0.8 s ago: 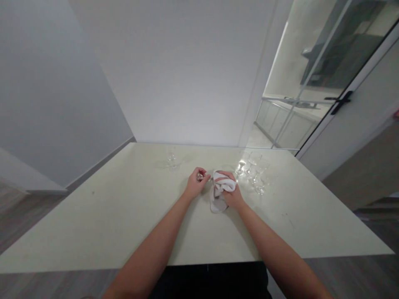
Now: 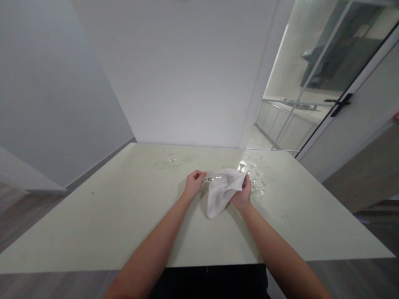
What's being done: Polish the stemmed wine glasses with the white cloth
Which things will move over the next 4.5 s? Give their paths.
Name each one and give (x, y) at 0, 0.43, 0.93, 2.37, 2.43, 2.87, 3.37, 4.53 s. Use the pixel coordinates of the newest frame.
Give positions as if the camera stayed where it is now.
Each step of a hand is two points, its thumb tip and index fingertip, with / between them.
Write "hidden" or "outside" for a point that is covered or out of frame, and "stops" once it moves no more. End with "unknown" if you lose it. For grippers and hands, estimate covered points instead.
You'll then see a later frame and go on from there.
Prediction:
white cloth: (223, 192) (216, 195) (221, 189) (222, 204) (222, 204) (221, 203) (219, 205) hidden
clear stemmed wine glass: (218, 179) (217, 183) (217, 179) (221, 189) (221, 189) (220, 190) (220, 189) (216, 183)
left hand: (207, 173)/(204, 178) (205, 172)/(203, 177) (206, 172)/(203, 178) (210, 179)/(207, 184) (210, 179)/(207, 184) (210, 178)/(207, 184) (206, 177)/(205, 183) (220, 187)/(217, 183)
right hand: (246, 174)/(232, 171) (228, 179)/(217, 181) (231, 179)/(229, 175) (220, 189)/(219, 189) (220, 189)/(219, 189) (220, 189)/(221, 190) (218, 190)/(217, 190) unknown

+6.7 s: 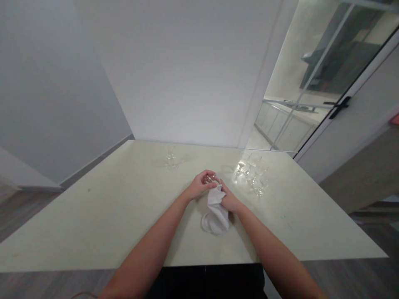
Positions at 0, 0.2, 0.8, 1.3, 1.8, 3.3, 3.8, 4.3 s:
white cloth: (216, 211) (218, 212) (213, 204) (215, 194) (215, 204) hidden hidden (219, 210)
clear stemmed wine glass: (213, 180) (212, 179) (207, 176) (204, 170) (218, 182) (242, 183) (242, 182) (242, 178)
left hand: (216, 185)/(215, 175) (216, 185)/(217, 174) (211, 177)/(208, 170) (205, 173)/(200, 161) (223, 193)/(221, 172) (250, 197)/(243, 190) (249, 196)/(242, 188) (231, 179)/(225, 169)
right hand: (213, 195)/(212, 179) (213, 194)/(210, 182) (214, 192)/(211, 181) (225, 180)/(219, 179) (219, 188)/(214, 184) unknown

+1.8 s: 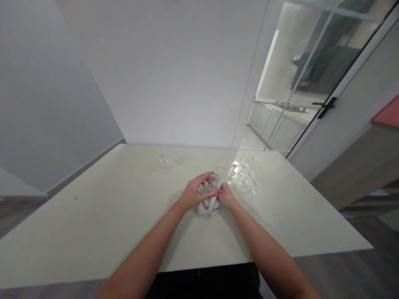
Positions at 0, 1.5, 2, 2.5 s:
clear stemmed wine glass: (210, 184) (235, 184) (236, 183) (234, 178)
left hand: (216, 195)/(213, 174) (243, 197)/(237, 190) (242, 197)/(236, 189) (224, 180)/(218, 171)

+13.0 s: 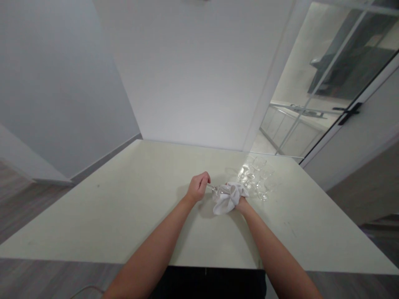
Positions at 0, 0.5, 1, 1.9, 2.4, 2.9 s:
clear stemmed wine glass: (221, 191) (222, 191) (220, 194) (221, 191) (218, 180) (225, 185)
left hand: (208, 177)/(209, 185) (208, 176)/(210, 185) (209, 176)/(210, 186) (207, 174)/(210, 183) (197, 170)/(202, 179) (222, 185)/(219, 187)

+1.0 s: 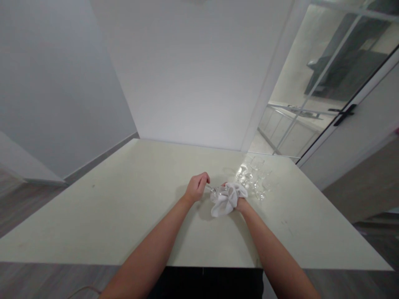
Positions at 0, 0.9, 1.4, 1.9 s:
white cloth: (228, 200) (229, 195) (229, 192) (224, 197)
clear stemmed wine glass: (219, 194) (219, 191) (216, 180) (224, 185)
left hand: (207, 176)/(209, 185) (205, 173)/(208, 183) (196, 170)/(200, 179) (221, 185)/(218, 187)

